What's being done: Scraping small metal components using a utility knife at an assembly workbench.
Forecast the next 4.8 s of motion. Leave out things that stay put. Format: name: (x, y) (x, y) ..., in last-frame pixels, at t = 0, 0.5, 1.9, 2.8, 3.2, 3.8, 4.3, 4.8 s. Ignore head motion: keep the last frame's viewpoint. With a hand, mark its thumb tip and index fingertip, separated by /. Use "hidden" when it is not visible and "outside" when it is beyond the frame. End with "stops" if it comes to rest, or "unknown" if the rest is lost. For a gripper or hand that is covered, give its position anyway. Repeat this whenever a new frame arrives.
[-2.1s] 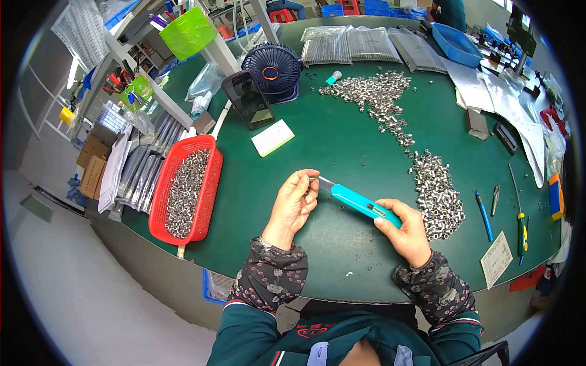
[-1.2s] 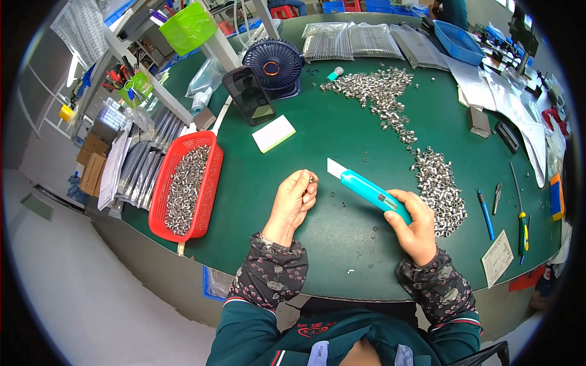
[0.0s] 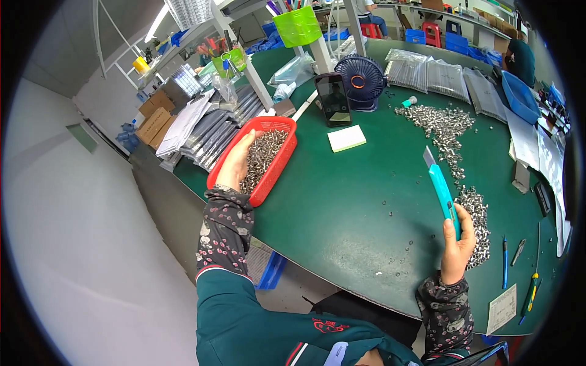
teal utility knife: (442, 193) (511, 191) (432, 203) (411, 215) (428, 201) (417, 209) (408, 216) (405, 212)
left hand: (254, 132)/(260, 130) (282, 133)/(274, 138) (374, 175)/(377, 174) (379, 180)/(381, 186) (373, 176)/(378, 190) (373, 177)/(380, 178) stops
right hand: (448, 220)/(455, 206) (508, 212)/(502, 200) (437, 226)/(438, 219) (421, 234)/(427, 218) (434, 226)/(445, 208) (424, 232)/(431, 217) (419, 233)/(421, 221) (418, 233)/(424, 217)

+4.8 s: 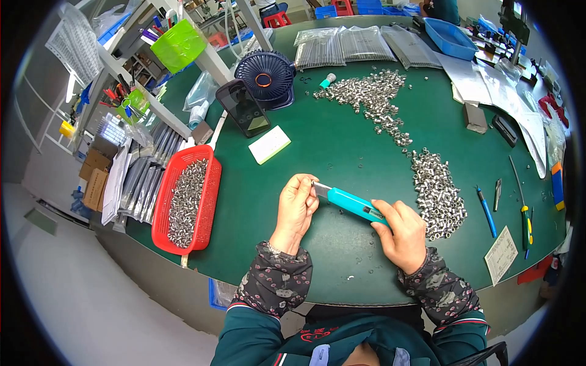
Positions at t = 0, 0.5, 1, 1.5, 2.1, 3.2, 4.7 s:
teal utility knife: (356, 206) (360, 209) (362, 205) (362, 206) (362, 208) (370, 189) (436, 160)
left hand: (305, 178)/(314, 181) (304, 176)/(315, 181) (302, 175)/(315, 182) (308, 177)/(316, 177) (315, 181)/(318, 176) (311, 181)/(317, 180) (408, 213)/(402, 210)
right hand: (379, 223)/(380, 204) (377, 225)/(376, 210) (380, 222)/(381, 205) (379, 222)/(380, 205) (378, 223)/(378, 207) (389, 213)/(395, 193) (443, 187)/(458, 170)

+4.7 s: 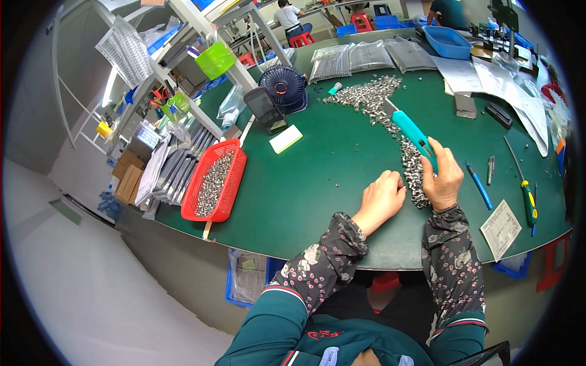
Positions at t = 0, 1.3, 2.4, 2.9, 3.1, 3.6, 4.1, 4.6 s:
teal utility knife: (412, 134) (366, 159) (355, 177) (352, 177) (356, 178) (357, 170) (354, 179) (351, 179)
small metal component: hidden (323, 158) (318, 161) (317, 163) (318, 163) (316, 162) (319, 167) (315, 167)
left hand: (402, 190)/(396, 188) (320, 159)/(323, 157) (313, 161)/(319, 160) (312, 159)/(319, 160) (314, 159)/(320, 162) (310, 158)/(318, 163) (314, 160)/(322, 165) (309, 157)/(316, 168)
right hand: (425, 158)/(432, 139) (379, 176)/(381, 163) (371, 188)/(369, 178) (371, 187)/(368, 182) (371, 188)/(370, 180) (373, 184)/(374, 168) (373, 191)/(372, 175) (370, 192)/(368, 176)

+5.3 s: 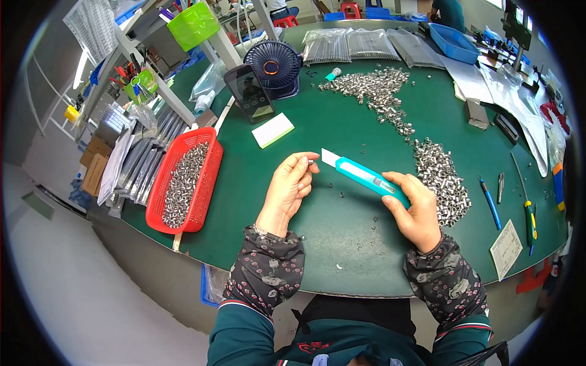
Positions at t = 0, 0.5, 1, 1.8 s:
right hand: (388, 200)/(390, 177) (383, 202)/(381, 185) (385, 203)/(382, 191) (388, 202)/(388, 181)

